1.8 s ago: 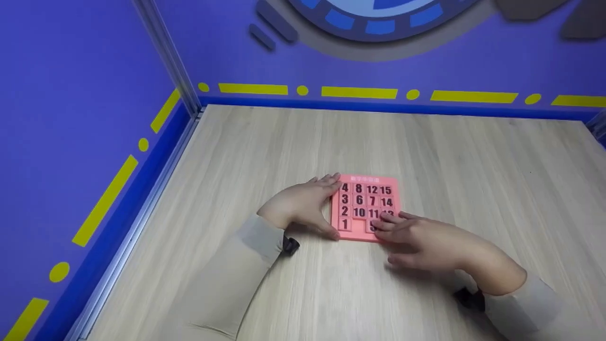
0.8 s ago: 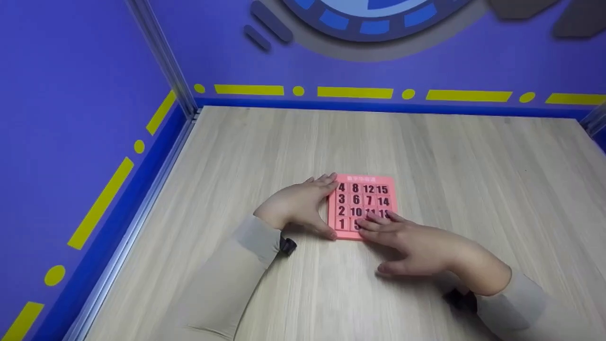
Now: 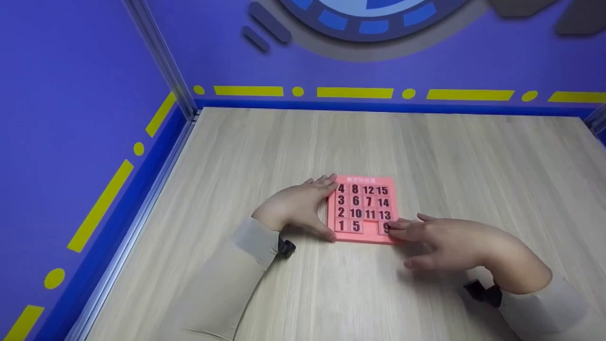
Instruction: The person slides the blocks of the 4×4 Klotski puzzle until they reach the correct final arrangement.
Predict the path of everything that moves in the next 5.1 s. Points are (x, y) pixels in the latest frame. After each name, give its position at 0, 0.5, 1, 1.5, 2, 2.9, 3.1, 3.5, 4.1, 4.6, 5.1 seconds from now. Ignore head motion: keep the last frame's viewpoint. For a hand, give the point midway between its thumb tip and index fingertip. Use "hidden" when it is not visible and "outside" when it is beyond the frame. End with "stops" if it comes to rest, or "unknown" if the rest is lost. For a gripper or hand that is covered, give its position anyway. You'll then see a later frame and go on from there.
pink tile number 9: (386, 228) (385, 228) (375, 227) stops
right hand: (397, 251) (395, 252) (387, 254) (385, 249) (393, 239) stops

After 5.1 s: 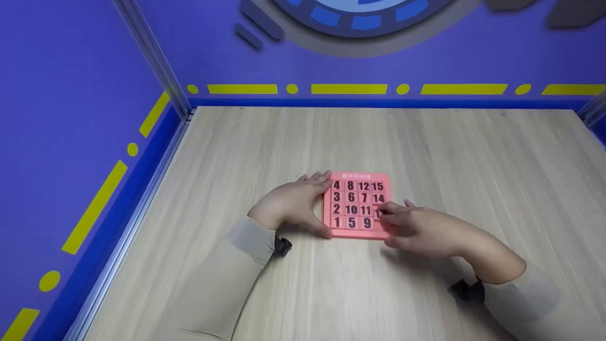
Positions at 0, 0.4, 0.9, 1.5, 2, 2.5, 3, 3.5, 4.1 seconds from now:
pink tile number 14: (379, 198) (379, 198) (379, 198) (379, 198) (380, 209) stops
pink tile number 15: (378, 187) (378, 187) (378, 187) (378, 187) (378, 187) (378, 187) (378, 187) (378, 187) (378, 199)
right hand: (385, 234) (385, 239) (387, 234) (386, 222) (388, 230) (390, 237) (388, 234) (376, 203) (377, 216)

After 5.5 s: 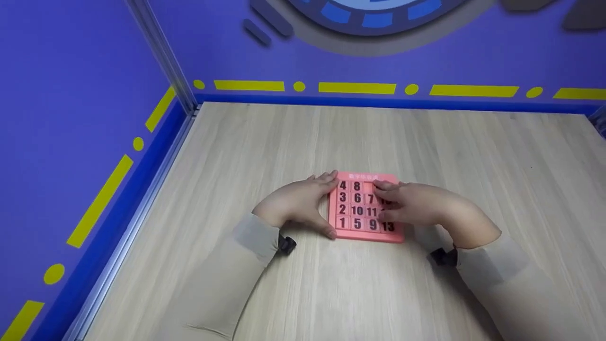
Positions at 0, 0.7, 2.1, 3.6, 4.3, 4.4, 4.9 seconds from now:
pink tile number 8: (357, 187) (357, 187) (371, 186) hidden hidden hidden hidden
pink tile number 4: (343, 186) (343, 186) (343, 186) (356, 185) hidden hidden hidden
right hand: (377, 206) (376, 195) (374, 204) (357, 208) (360, 214) stops

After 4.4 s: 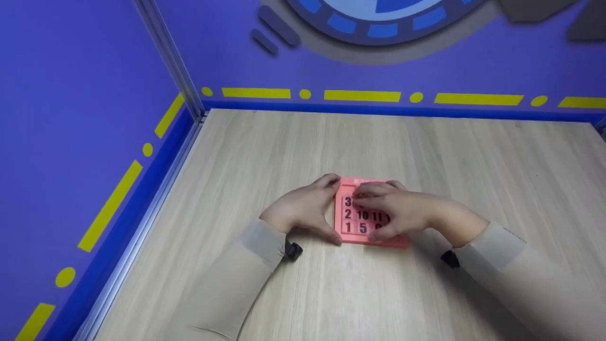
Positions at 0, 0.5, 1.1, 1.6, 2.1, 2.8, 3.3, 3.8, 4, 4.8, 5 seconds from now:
pink tile number 2: (347, 214) (347, 214) (347, 214) (347, 214) (349, 214) (349, 206) (349, 201) stops
pink tile number 1: (347, 227) (347, 227) (347, 227) (347, 227) (347, 227) (347, 227) (347, 227) (350, 227) (349, 224) (350, 213) (349, 214)
right hand: (364, 223) (361, 222) (359, 211) (360, 212) (357, 237) (359, 231) (357, 232) (360, 254) (361, 250) (367, 242) (373, 245)

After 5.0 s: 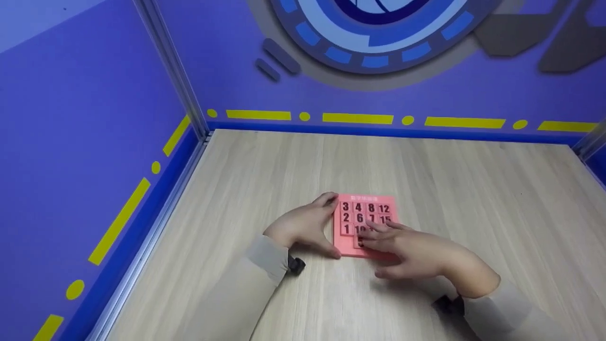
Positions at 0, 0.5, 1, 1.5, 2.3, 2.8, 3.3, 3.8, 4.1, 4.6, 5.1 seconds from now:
pink tile number 5: (361, 242) (359, 242) (359, 242) (356, 242) (346, 241) stops
pink tile number 9: (374, 243) (374, 243) (374, 243) (374, 243) (374, 243) (370, 244) (361, 243) stops
pink tile number 13: (388, 245) (388, 245) (388, 245) (388, 245) (388, 245) (388, 245) (388, 245) (388, 245) (389, 245) (380, 244) (375, 243)
right hand: (369, 259) (369, 265) (369, 264) (371, 263) (376, 258) (378, 264) (371, 268) (396, 261) (402, 268) (394, 269) (390, 268)

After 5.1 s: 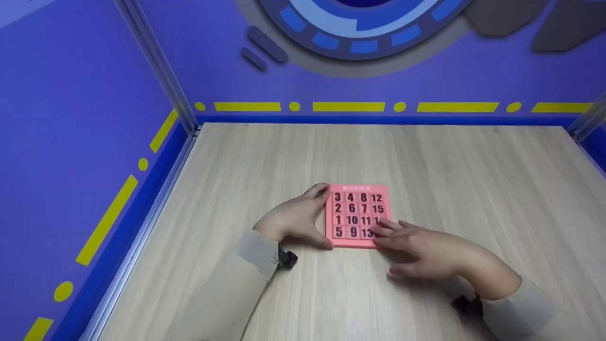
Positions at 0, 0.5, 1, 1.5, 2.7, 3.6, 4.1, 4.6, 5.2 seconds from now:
pink tile number 14: (379, 222) (379, 222) (379, 222) (380, 223) (381, 233) stops
right hand: (383, 257) (390, 242) (390, 245) (387, 248) (386, 255) (381, 229) (380, 238) (381, 223) (381, 214)

